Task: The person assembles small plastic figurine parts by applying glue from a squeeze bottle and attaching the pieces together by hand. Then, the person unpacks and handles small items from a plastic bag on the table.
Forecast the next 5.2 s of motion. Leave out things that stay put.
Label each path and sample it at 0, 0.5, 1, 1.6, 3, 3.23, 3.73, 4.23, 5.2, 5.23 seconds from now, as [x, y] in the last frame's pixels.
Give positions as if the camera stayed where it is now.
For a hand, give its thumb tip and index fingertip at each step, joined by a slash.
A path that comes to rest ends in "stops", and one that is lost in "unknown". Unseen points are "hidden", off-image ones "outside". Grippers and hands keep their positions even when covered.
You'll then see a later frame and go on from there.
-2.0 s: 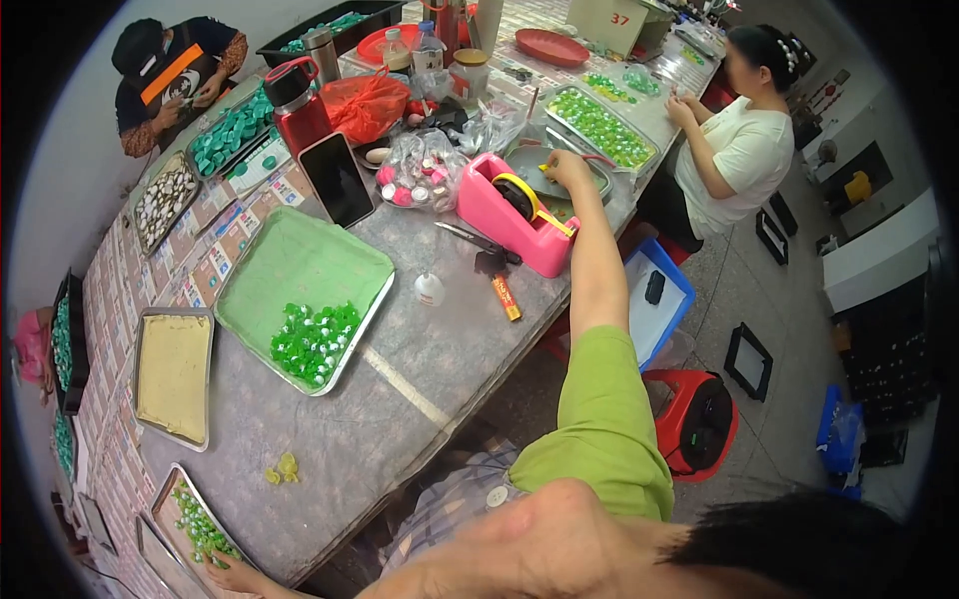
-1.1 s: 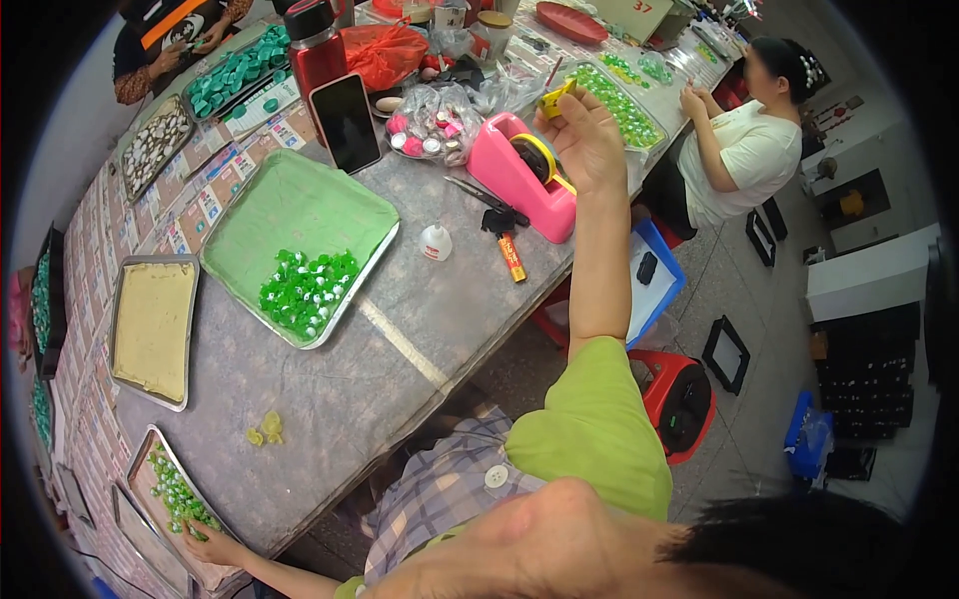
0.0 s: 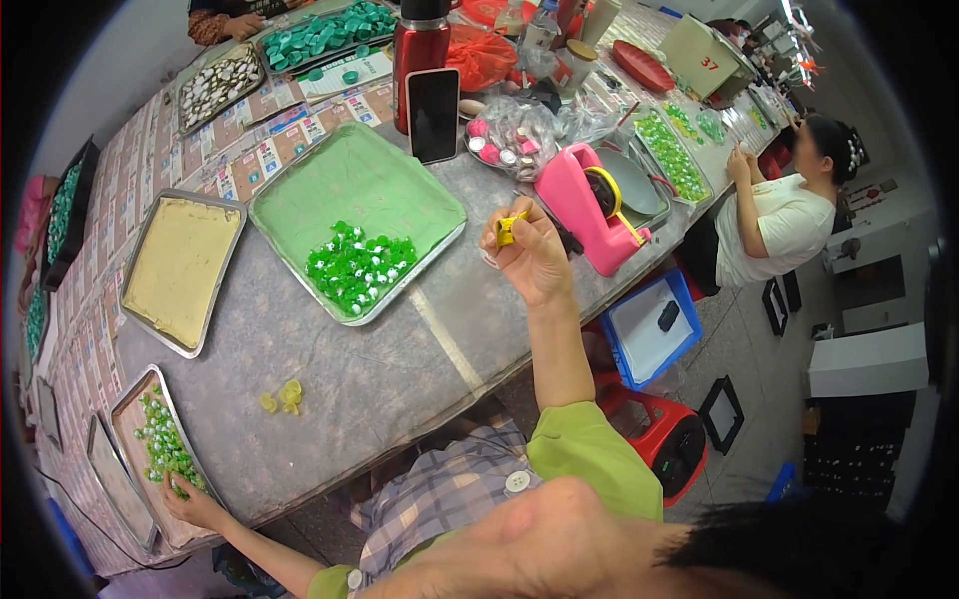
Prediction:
small crumpled yellow tube: [509, 228] [570, 224] [569, 233] [560, 239] [528, 233] stops
white glue squeeze bottle: [489, 255] [489, 255] [489, 255] [489, 255] [489, 255] [489, 255] [489, 255] [489, 255] [436, 315] [418, 337]
left hand: [173, 475]/[165, 472] [177, 474]/[168, 472] [173, 473]/[164, 470] [173, 475]/[163, 472] [173, 472]/[164, 468] [173, 473]/[164, 468] [173, 475]/[163, 472] [191, 459]/[185, 459] [320, 367]/[322, 357] [330, 364]/[332, 351]
right hand: [521, 221]/[519, 218] [578, 221]/[585, 217] [589, 228]/[589, 229] [577, 233]/[576, 235] [543, 231]/[546, 218] [526, 236]/[532, 208] [547, 226]/[557, 204] [470, 266]/[473, 281] [438, 319]/[440, 301] [420, 347]/[419, 326]

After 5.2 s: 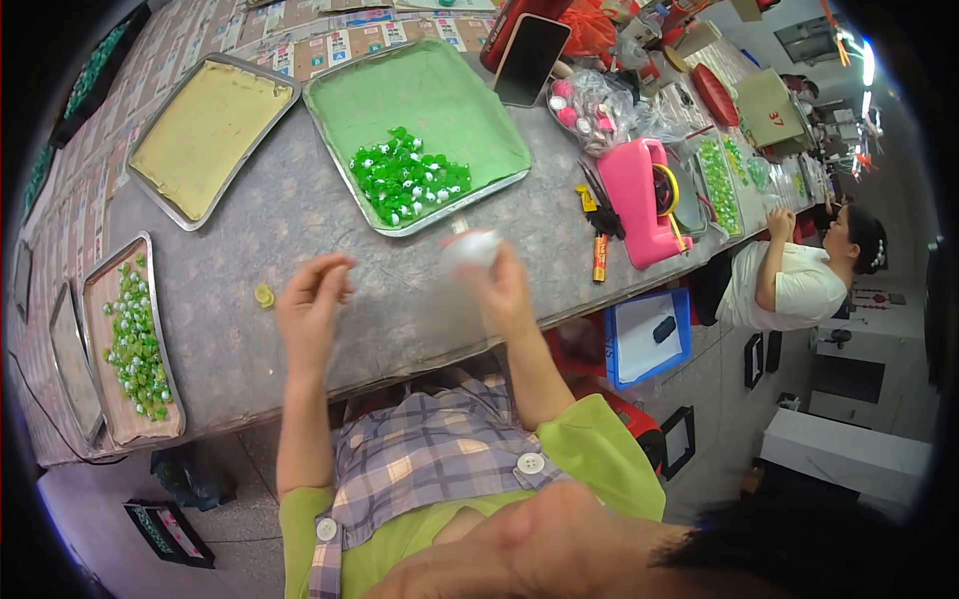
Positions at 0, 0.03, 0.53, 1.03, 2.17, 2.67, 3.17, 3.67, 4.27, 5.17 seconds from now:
white glue squeeze bottle: [472, 250] [449, 267] [421, 291] [481, 282] [465, 307] [460, 310] [490, 291] [554, 202] [532, 211] [532, 211]
yellow-green plastic shell piece: hidden hidden [385, 295] [372, 297] [371, 297] [374, 298] [372, 296] [349, 287] [344, 297] [363, 291]
green and white figurine body: hidden hidden hidden hidden hidden hidden hidden hidden [407, 151] [401, 290]
left hand: [336, 270]/[340, 260] [349, 269]/[354, 256] [383, 301]/[388, 276] [348, 295]/[370, 276] [347, 299]/[372, 277] [349, 299]/[375, 279] [349, 296]/[372, 277] [325, 285]/[347, 267] [318, 296]/[343, 280] [337, 290]/[364, 272]
right hand: [478, 254]/[482, 237] [452, 276]/[455, 255] [413, 309]/[414, 280] [474, 297]/[491, 267] [448, 322]/[479, 286] [442, 323]/[472, 290] [490, 297]/[512, 273] [541, 202]/[558, 184] [405, 156]/[411, 145] [407, 289]/[394, 266]

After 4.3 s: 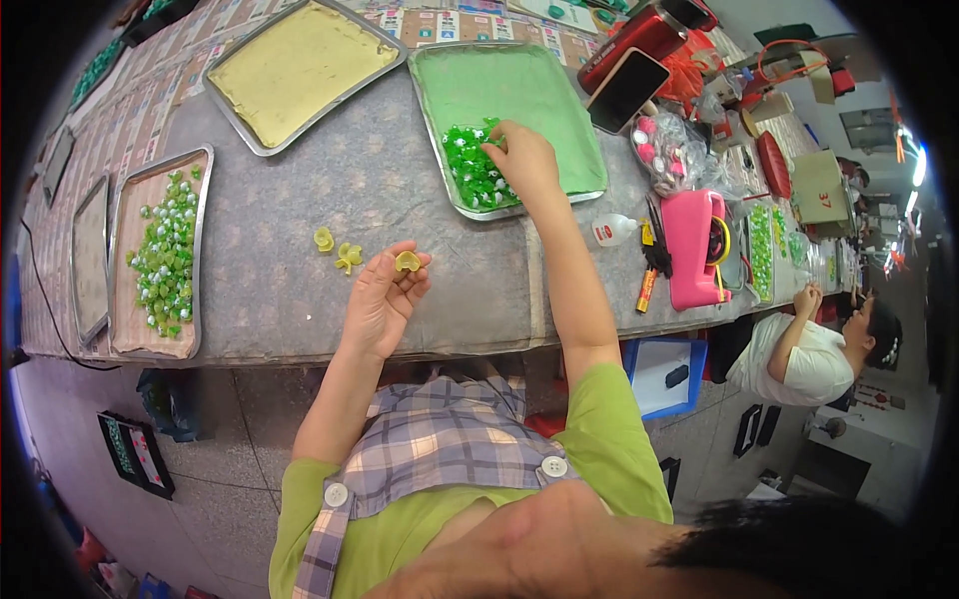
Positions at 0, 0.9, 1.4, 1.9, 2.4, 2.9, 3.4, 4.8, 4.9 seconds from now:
yellow-green plastic shell piece: [408, 262] [431, 260] [432, 255] [440, 267] [448, 273] [450, 278] [417, 265] hidden hidden
green and white figurine body: [493, 142] [466, 270] [467, 258] [444, 264] [449, 272] [449, 275] [417, 263] hidden hidden
left hand: [383, 253]/[410, 245] [407, 252]/[436, 243] [405, 249]/[436, 237] [429, 265]/[440, 251] [442, 274]/[451, 255] [439, 272]/[454, 257] [412, 257]/[427, 242] [413, 256]/[414, 228] [430, 264]/[434, 236]
right hand: [490, 146]/[498, 137] [471, 270]/[465, 245] [474, 269]/[475, 250] [453, 279]/[452, 264] [455, 287]/[465, 264] [450, 289]/[456, 266] [423, 275]/[427, 250] [422, 258]/[418, 246] [446, 270]/[436, 254]

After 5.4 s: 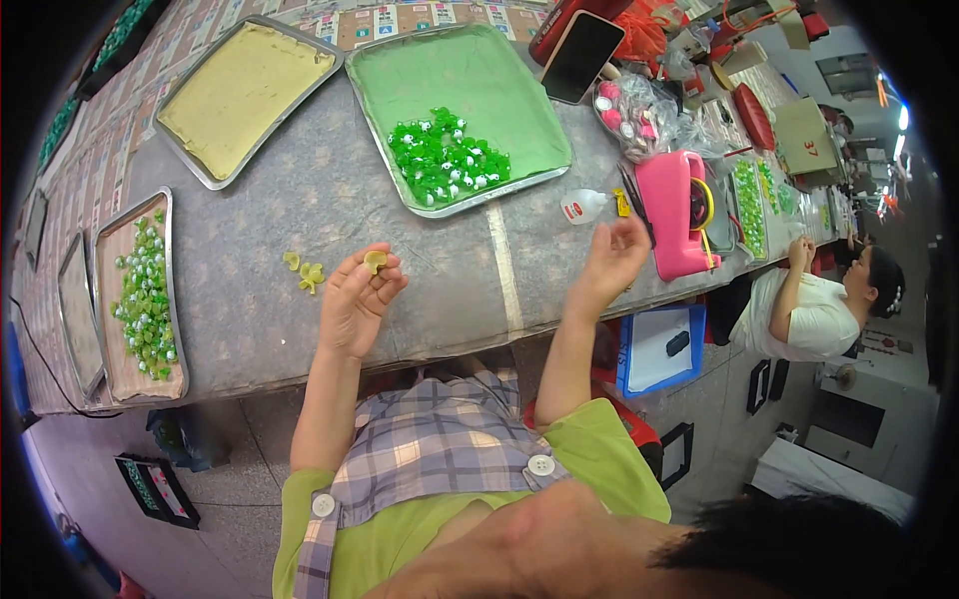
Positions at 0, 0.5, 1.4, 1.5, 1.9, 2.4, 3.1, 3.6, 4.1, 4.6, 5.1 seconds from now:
white glue squeeze bottle: [583, 205] [541, 237] [461, 303] [470, 302] [471, 301] [458, 302] [595, 206] stops
yellow-green plastic shell piece: [375, 261] [384, 261] [386, 271] [385, 273] [385, 272] [389, 276] [362, 266] [364, 252] [346, 247] stops
green and white figurine body: hidden hidden hidden hidden hidden hidden hidden hidden hidden [451, 91] [415, 249]
left hand: [364, 264]/[382, 245] [369, 267]/[385, 248] [365, 273]/[390, 255] [361, 276]/[390, 254] [361, 275]/[389, 259] [365, 275]/[393, 262] [340, 272]/[364, 249] [344, 256]/[370, 236] [331, 251]/[353, 232] [323, 255]/[345, 236] [325, 258]/[353, 240]
right hand: [595, 226]/[630, 214] [523, 247]/[534, 222] [441, 316]/[479, 279] [449, 315]/[488, 281] [451, 308]/[487, 281] [440, 313]/[472, 279] [578, 208]/[592, 195] [470, 119]/[468, 108] [425, 118]/[421, 113] [436, 102]/[434, 91] [397, 258]/[390, 243]

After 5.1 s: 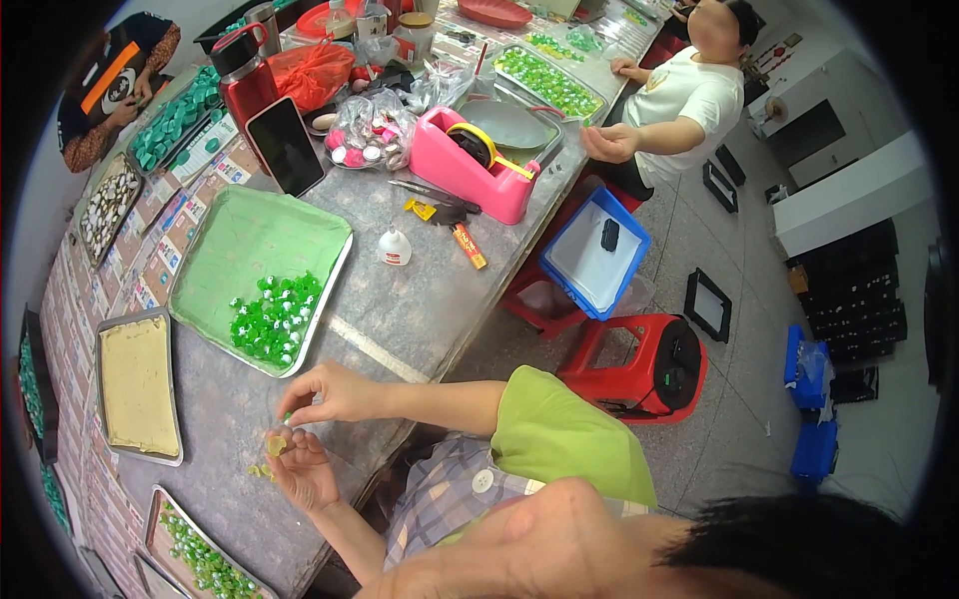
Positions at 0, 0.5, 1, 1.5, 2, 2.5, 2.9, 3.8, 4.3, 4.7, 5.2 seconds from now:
yellow-green plastic shell piece: [276, 443] [299, 433] [311, 428] [301, 436] [281, 453] [285, 453] [289, 440] [285, 451] [296, 437] stops
green and white figurine body: [286, 419] [300, 364] [299, 398] [298, 418] [291, 428] stops
green and white figurine body: hidden hidden hidden hidden hidden [258, 274] [299, 399] [332, 389] stops
green and white figurine body: hidden hidden hidden hidden hidden hidden hidden [286, 254] [307, 398] stops
left hand: [266, 458]/[272, 431] [285, 454]/[293, 423] [294, 440]/[304, 416] [288, 447]/[298, 419] [270, 468]/[275, 439] [273, 467]/[276, 440] [275, 452]/[283, 423] [274, 467]/[281, 436] [283, 448]/[291, 420] stops
right hand: [296, 424]/[286, 417] [322, 348]/[313, 343] [327, 367]/[317, 362] [325, 386]/[319, 379] [323, 367]/[319, 358] [262, 281]/[255, 270] [304, 404]/[266, 374] [285, 260]/[282, 247] [312, 395]/[295, 389] [314, 393]/[302, 385] [318, 400]/[297, 387]

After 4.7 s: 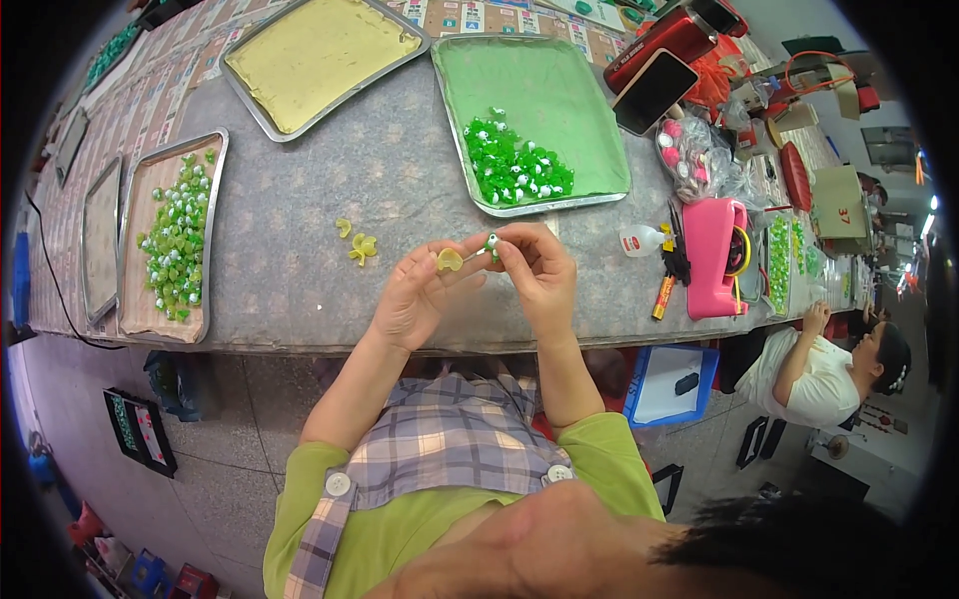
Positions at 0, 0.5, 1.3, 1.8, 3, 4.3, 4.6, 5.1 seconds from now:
yellow-green plastic shell piece: [450, 261] [448, 259] [460, 263] [476, 272] [419, 292] [583, 315] [594, 314] [565, 334]
green and white figurine body: [487, 253] [487, 253] [487, 253] [487, 253] [487, 253] [760, 356] [775, 337] hidden
green and white figurine body: [508, 259] [508, 259] [508, 259] [508, 259] [508, 259] [746, 352] [764, 336] hidden
green and white figurine body: [493, 244] [494, 240] [463, 261] [477, 271] [421, 290] [583, 316] [596, 315] [566, 334]
left hand: [432, 255]/[460, 245] [431, 252]/[459, 242] [451, 268]/[466, 251] [464, 278]/[475, 253] [417, 295]/[425, 280] [577, 315]/[583, 307] [587, 318]/[597, 311] [559, 339]/[570, 321]
right hand: [501, 246]/[500, 229] [496, 254]/[502, 227] [469, 280]/[470, 266] [473, 289]/[490, 260] [521, 270]/[539, 250] [759, 342]/[758, 340] [777, 329]/[775, 329] [788, 295]/[790, 297]

